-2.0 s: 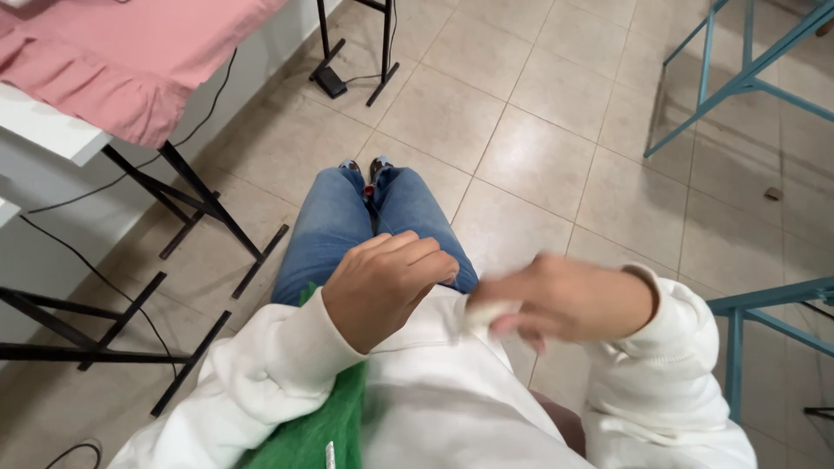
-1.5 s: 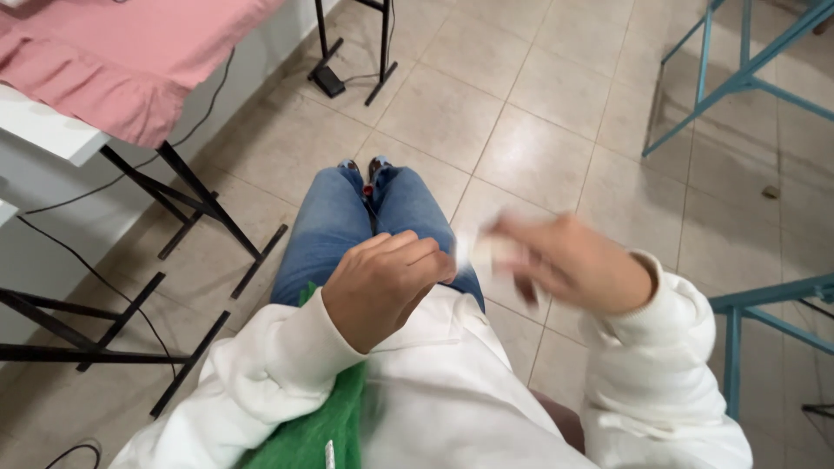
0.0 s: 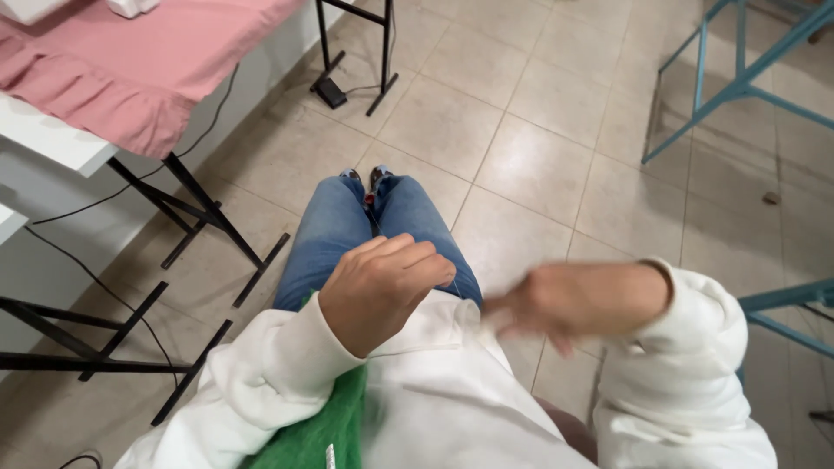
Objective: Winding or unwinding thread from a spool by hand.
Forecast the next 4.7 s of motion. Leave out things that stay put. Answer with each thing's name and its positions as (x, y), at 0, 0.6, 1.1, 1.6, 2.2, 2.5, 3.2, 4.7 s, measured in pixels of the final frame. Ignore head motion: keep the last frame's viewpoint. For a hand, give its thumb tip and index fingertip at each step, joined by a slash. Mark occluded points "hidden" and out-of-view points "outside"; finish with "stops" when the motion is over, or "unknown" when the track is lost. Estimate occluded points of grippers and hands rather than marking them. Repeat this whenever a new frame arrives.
white thread spool: (487, 326) (473, 266) (477, 260) (466, 246) (484, 256) (490, 267) (476, 342) (449, 320)
left hand: (432, 282)/(442, 278) (435, 285)/(445, 281) (435, 282)/(440, 281) (439, 293)/(443, 290) (440, 287)/(449, 284) (441, 286)/(444, 283) (452, 284)/(455, 282) (415, 295)/(425, 291)
right hand: (501, 356)/(492, 352) (489, 322)/(464, 298) (485, 246)/(483, 231) (473, 277)/(468, 267) (482, 263)/(473, 254) (492, 258)/(480, 250) (491, 342)/(475, 333) (457, 340)/(444, 327)

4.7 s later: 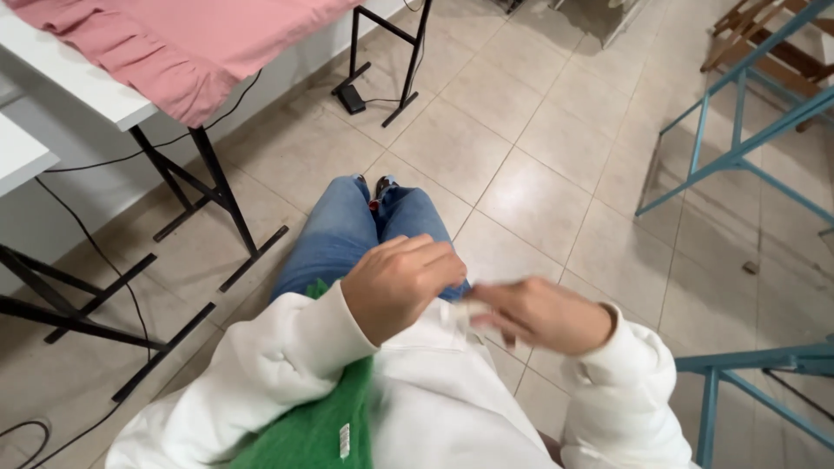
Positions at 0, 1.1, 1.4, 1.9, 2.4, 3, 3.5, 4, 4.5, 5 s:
white thread spool: (469, 313) (556, 226) (559, 230) (537, 255) (525, 324) (542, 289) (524, 330) (527, 330) (543, 257) (544, 273)
left hand: (446, 281)/(455, 279) (487, 276)/(496, 278) (498, 278)/(507, 279) (506, 280)/(515, 282) (502, 272)/(512, 268) (505, 288)/(518, 288) (505, 284)/(513, 283) (494, 273)/(508, 271) (512, 286)/(520, 284) (511, 287)/(524, 285)
right hand: (475, 332)/(461, 320) (555, 241)/(553, 236) (560, 249)/(547, 235) (531, 301)/(534, 294) (539, 353)/(519, 340) (528, 335)/(520, 320) (539, 352)/(519, 335) (557, 327)/(527, 307) (546, 278)/(540, 255) (534, 331)/(529, 309)

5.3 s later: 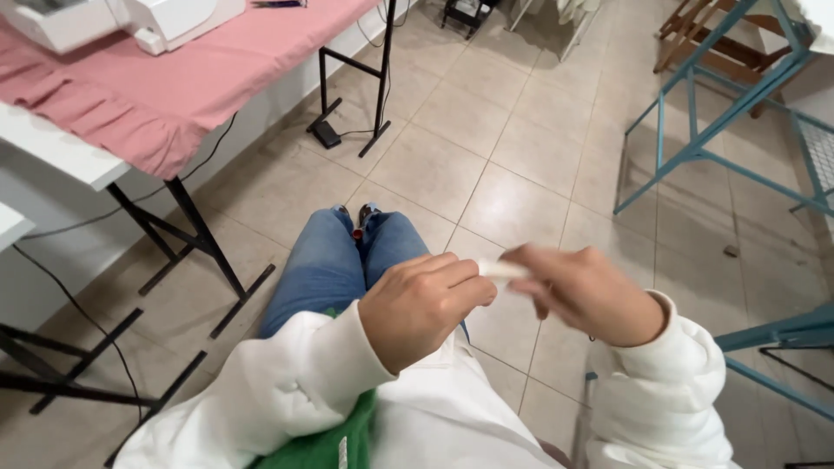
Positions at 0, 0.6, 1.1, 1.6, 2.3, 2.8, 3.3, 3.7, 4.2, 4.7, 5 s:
white thread spool: (503, 270) (517, 265) (494, 267) (481, 299) (509, 327) (501, 263) (492, 297) (486, 250) (518, 221) (488, 342) (482, 337)
left hand: (469, 299)/(481, 297) (464, 296)/(477, 294) (459, 292)/(475, 292) (448, 278)/(459, 272) (442, 294)/(451, 293) (452, 299)/(462, 298) (450, 295)/(464, 291) (447, 285)/(458, 283) (454, 297)/(468, 296) (461, 296)/(472, 283) (458, 295)/(467, 285)
right hand: (514, 317)/(506, 301) (520, 281)/(511, 268) (503, 314)/(502, 304) (495, 311)/(480, 300) (521, 298)/(499, 283) (500, 289)/(488, 270) (481, 328)/(462, 316) (490, 290)/(480, 265) (525, 239)/(520, 212) (509, 333)/(489, 312) (506, 332)/(484, 319)

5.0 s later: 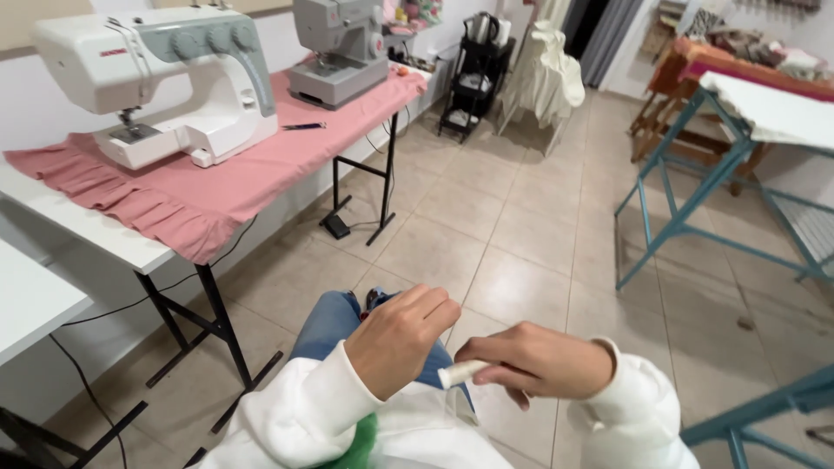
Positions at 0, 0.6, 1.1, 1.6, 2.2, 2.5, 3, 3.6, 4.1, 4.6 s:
white thread spool: (464, 373) (470, 345) (468, 375) (477, 338) (480, 302) (483, 314) (479, 303) (482, 282) (477, 290) (469, 297)
left hand: (439, 334)/(446, 324) (429, 336)/(444, 327) (429, 343)/(441, 333) (422, 338)/(435, 329) (434, 344)/(446, 337) (437, 347)/(450, 337) (437, 346)/(444, 342) (447, 332)/(449, 322) (435, 328)/(446, 326) (436, 336)/(447, 333)
right hand: (483, 366)/(465, 357) (472, 382)/(455, 375) (481, 367)/(467, 351) (485, 320)/(472, 308) (481, 304)/(480, 298) (486, 322)/(485, 313) (481, 330)/(474, 315) (483, 294)/(479, 283) (479, 308)/(475, 299) (480, 329)/(470, 319)

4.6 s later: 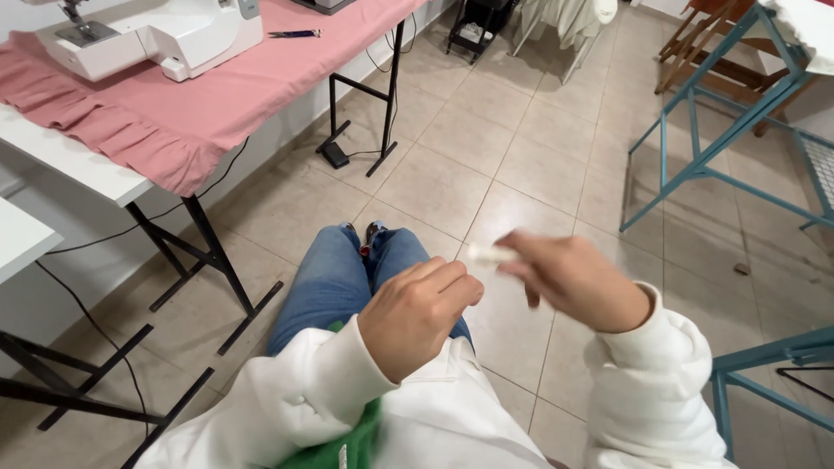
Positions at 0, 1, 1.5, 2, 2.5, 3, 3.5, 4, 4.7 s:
white thread spool: (493, 255) (485, 348) (504, 337) (504, 304) (494, 312) (477, 343) (492, 325) (497, 294) (482, 314)
right hand: (505, 293)/(491, 279) (503, 352)/(486, 345) (516, 315)/(494, 298) (514, 285)/(496, 277) (503, 315)/(486, 302) (495, 340)/(480, 329) (510, 311)/(492, 297) (506, 289)/(494, 270) (492, 350)/(483, 338)

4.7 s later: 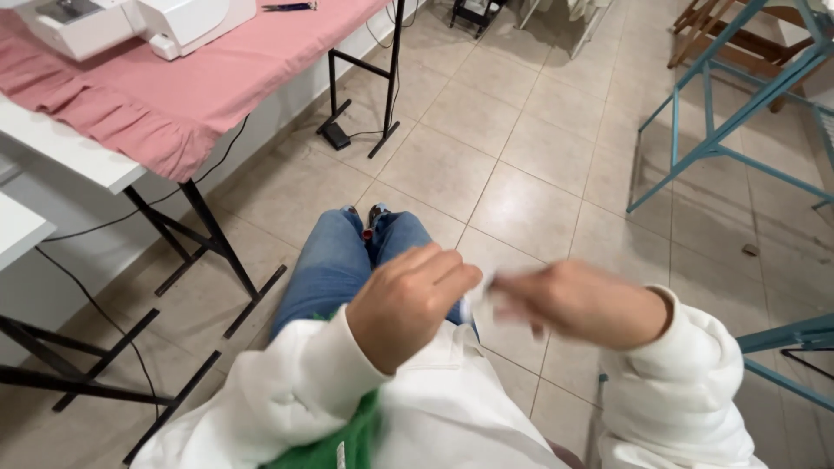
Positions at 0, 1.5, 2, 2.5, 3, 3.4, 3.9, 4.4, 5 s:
white thread spool: (489, 305) (496, 259) (509, 270) (490, 293) (480, 259) (487, 243) (461, 243) (479, 267) (507, 231)
left hand: (456, 289)/(473, 278) (455, 292)/(467, 289) (458, 286)/(471, 281) (452, 280)/(467, 278) (465, 276)/(462, 267) (463, 281)/(455, 258) (439, 269)/(439, 259) (459, 276)/(456, 270) (484, 281)/(489, 279)
right hand: (499, 343)/(489, 330) (508, 277)/(498, 257) (501, 330)/(490, 312) (507, 327)/(486, 308) (476, 278)/(475, 251) (491, 242)/(480, 229) (466, 258)/(479, 237) (476, 272)/(484, 255) (540, 262)/(560, 240)

